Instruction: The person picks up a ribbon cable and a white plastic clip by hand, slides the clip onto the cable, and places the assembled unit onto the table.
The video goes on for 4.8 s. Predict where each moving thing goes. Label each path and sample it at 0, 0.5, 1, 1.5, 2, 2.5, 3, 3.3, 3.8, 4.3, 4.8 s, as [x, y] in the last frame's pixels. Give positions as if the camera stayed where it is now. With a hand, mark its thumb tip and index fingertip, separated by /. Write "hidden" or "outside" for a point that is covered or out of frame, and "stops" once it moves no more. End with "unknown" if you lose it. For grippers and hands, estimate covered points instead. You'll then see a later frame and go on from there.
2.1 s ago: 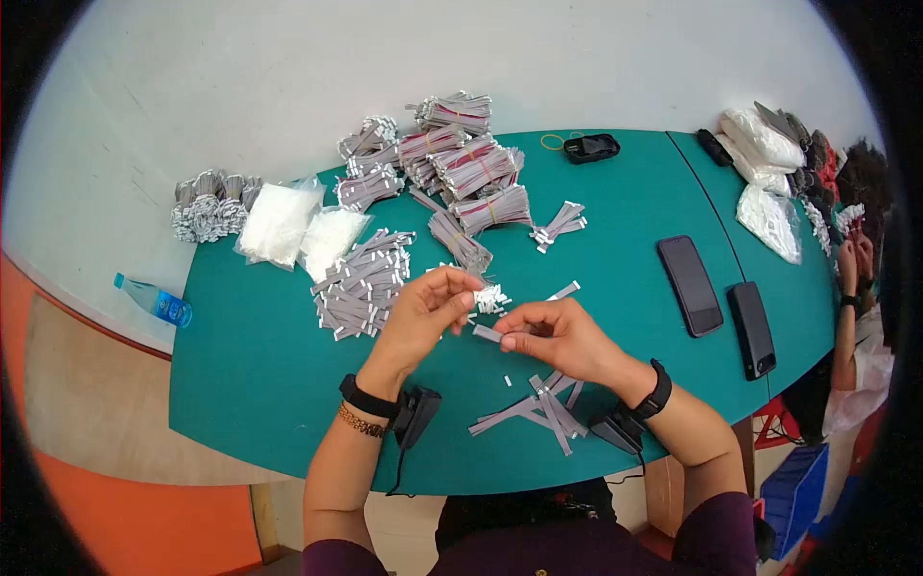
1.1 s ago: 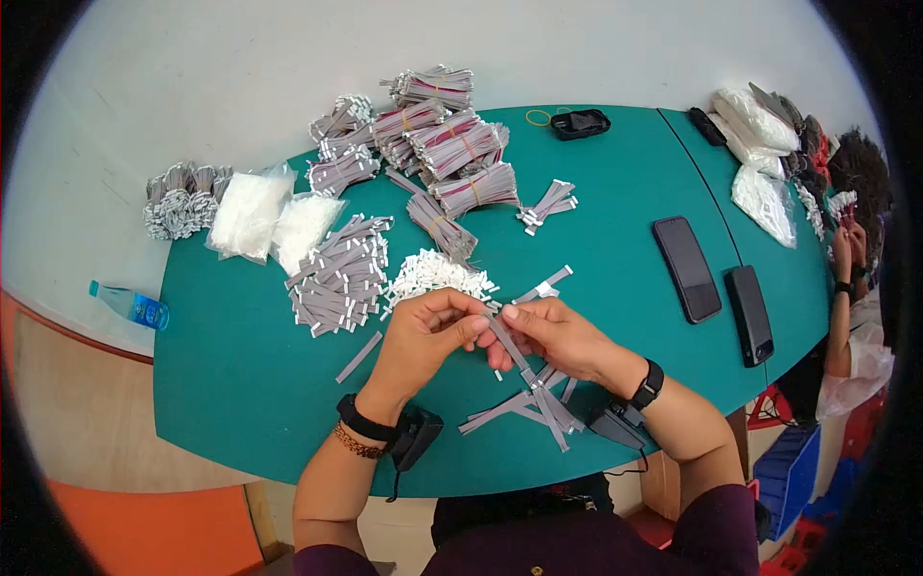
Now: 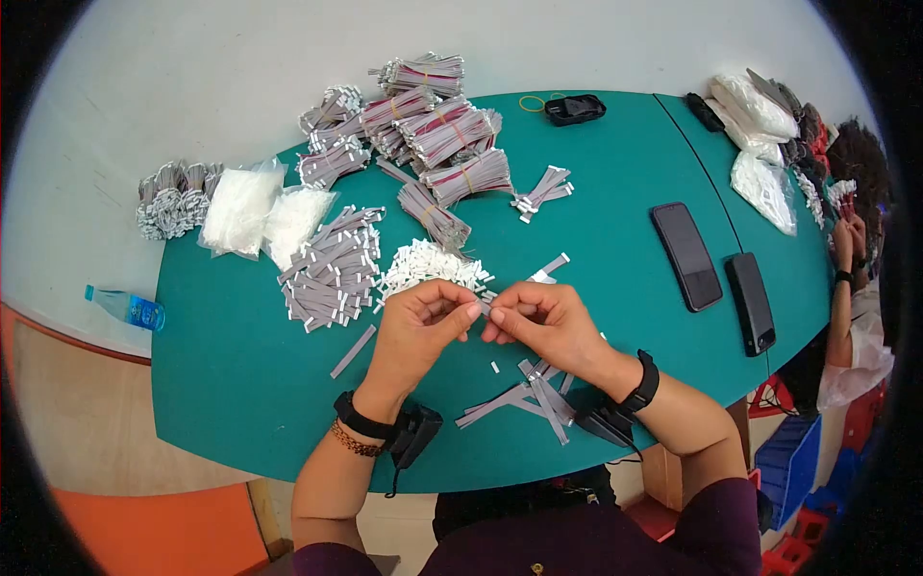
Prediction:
gray flat ribbon cable: [487, 307] [490, 303] [491, 307] [492, 307] [491, 310] [489, 320] stops
right hand: [497, 315]/[490, 321] [497, 311]/[491, 317] [491, 316]/[486, 318] [499, 313]/[500, 319] [501, 313]/[504, 321] [498, 323]/[504, 330] [498, 330]/[502, 335] stops

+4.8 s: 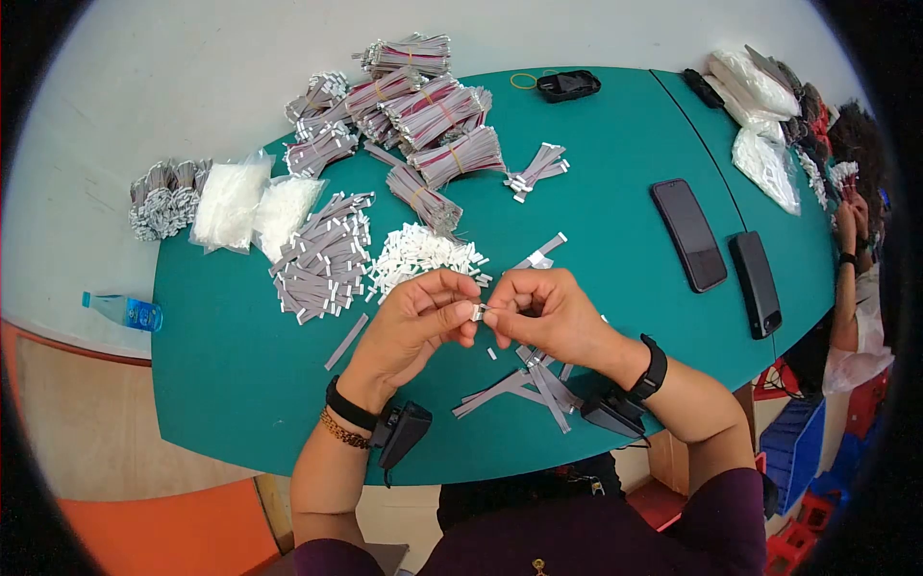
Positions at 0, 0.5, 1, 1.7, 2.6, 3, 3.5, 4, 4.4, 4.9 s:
gray flat ribbon cable: [485, 310] [491, 303] [490, 297] [514, 310] [484, 286] [484, 294] [489, 289] [485, 308] stops
small white plastic clip: [477, 312] [483, 305] [483, 299] [482, 305] [477, 296] [482, 296] [487, 297] [479, 301] stops
left hand: [469, 305]/[474, 292] [479, 303]/[473, 286] [476, 297]/[481, 291] [477, 309]/[481, 301] [475, 302]/[481, 290] [476, 295]/[477, 293] [481, 292]/[485, 298] [473, 295]/[474, 310] stops
right hand: [490, 317]/[499, 326] [493, 309]/[503, 319] [490, 307]/[500, 314] [492, 316]/[495, 317] [493, 295]/[489, 306] [491, 301]/[490, 311] [498, 292]/[498, 304] [495, 306]/[496, 314] stops

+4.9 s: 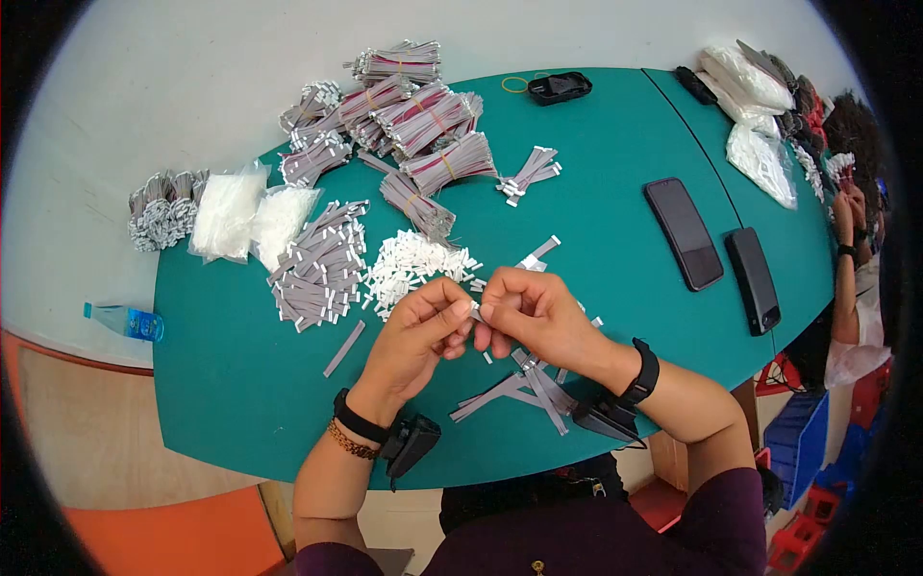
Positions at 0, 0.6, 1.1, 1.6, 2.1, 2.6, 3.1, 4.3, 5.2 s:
gray flat ribbon cable: [477, 314] [479, 309] [479, 308] [498, 264] [496, 329] [488, 322] stops
small white plastic clip: [473, 307] [476, 306] [473, 303] [542, 232] [525, 371] [502, 350] stops
left hand: [467, 302]/[465, 314] [474, 305]/[469, 318] [472, 304]/[467, 317] [459, 294]/[462, 297] [460, 295]/[464, 288] [466, 302]/[463, 301] [465, 300]/[464, 297] stops
right hand: [485, 309]/[488, 319] [485, 310]/[490, 321] [481, 312]/[485, 320] [514, 252]/[513, 255] [480, 309]/[484, 317] [480, 308]/[483, 318] [482, 304]/[480, 313] [482, 307]/[478, 318] [480, 307]/[477, 321]

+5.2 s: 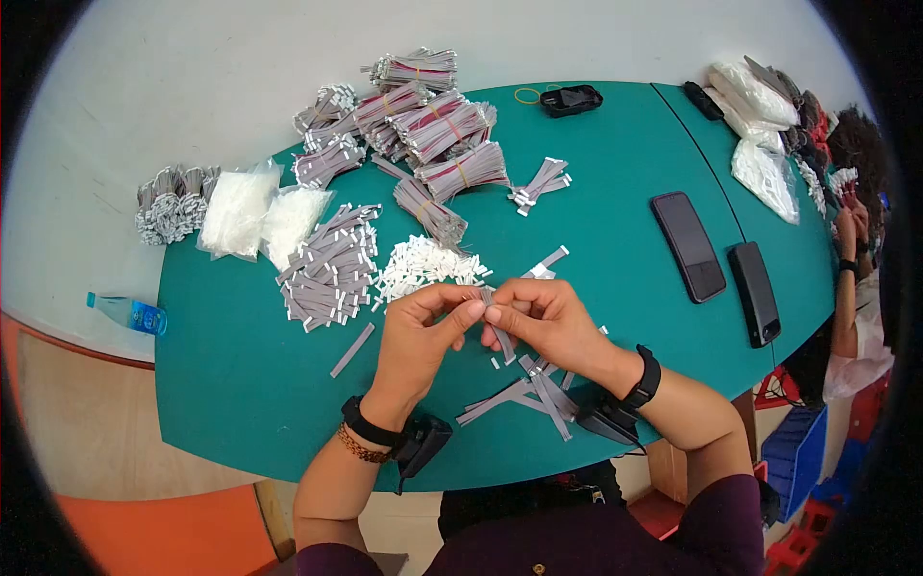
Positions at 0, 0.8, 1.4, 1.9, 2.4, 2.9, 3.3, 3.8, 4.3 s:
gray flat ribbon cable: [499, 330] [509, 339] [503, 330] [502, 331] [501, 326] [490, 308] [497, 305] [489, 299] [507, 335]
small white plastic clip: [511, 360] [534, 373] [518, 354] [515, 356] [512, 349] hidden hidden hidden hidden

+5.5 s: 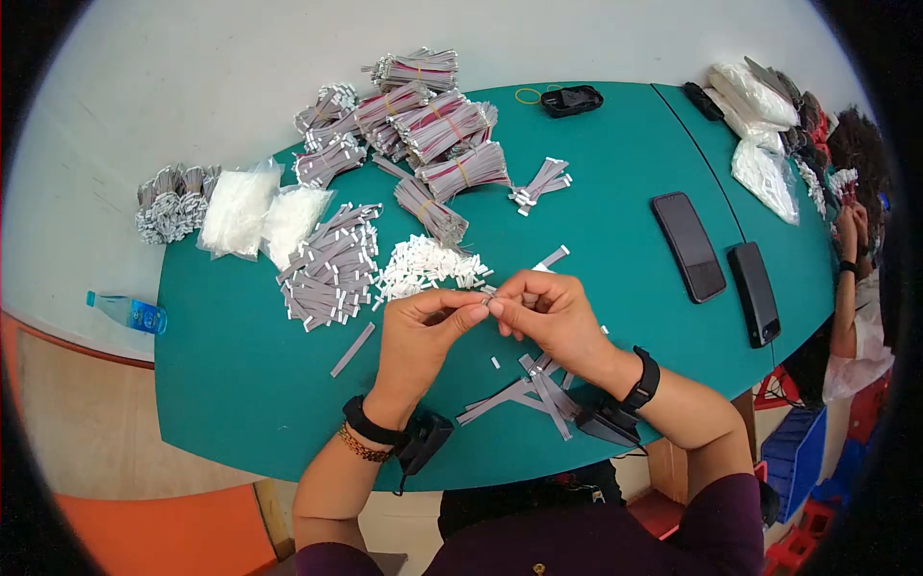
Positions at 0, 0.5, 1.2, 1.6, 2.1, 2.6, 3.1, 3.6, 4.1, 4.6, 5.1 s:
small white plastic clip: [495, 361] [495, 361] [498, 364] [471, 294] [479, 303] [482, 307] stops
left hand: [482, 309]/[484, 299] [476, 299]/[476, 292] [490, 364]/[495, 353] [460, 295]/[464, 297] [466, 298]/[470, 309] [469, 302]/[473, 310] stops

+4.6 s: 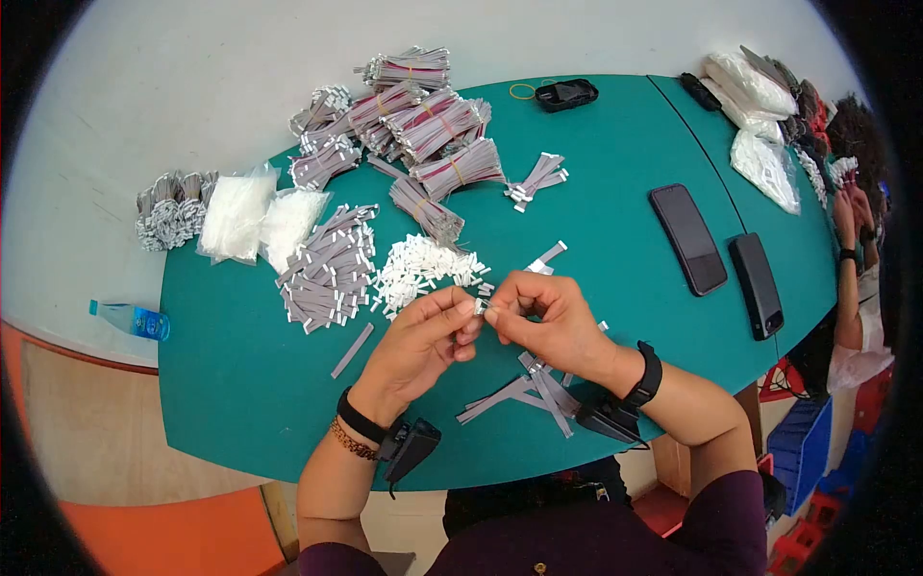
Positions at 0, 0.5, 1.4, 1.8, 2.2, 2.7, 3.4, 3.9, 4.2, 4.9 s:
gray flat ribbon cable: [487, 304] [487, 304] [488, 301] [487, 301] [488, 303] [490, 301] [513, 314] [487, 301] [496, 318] [485, 306]

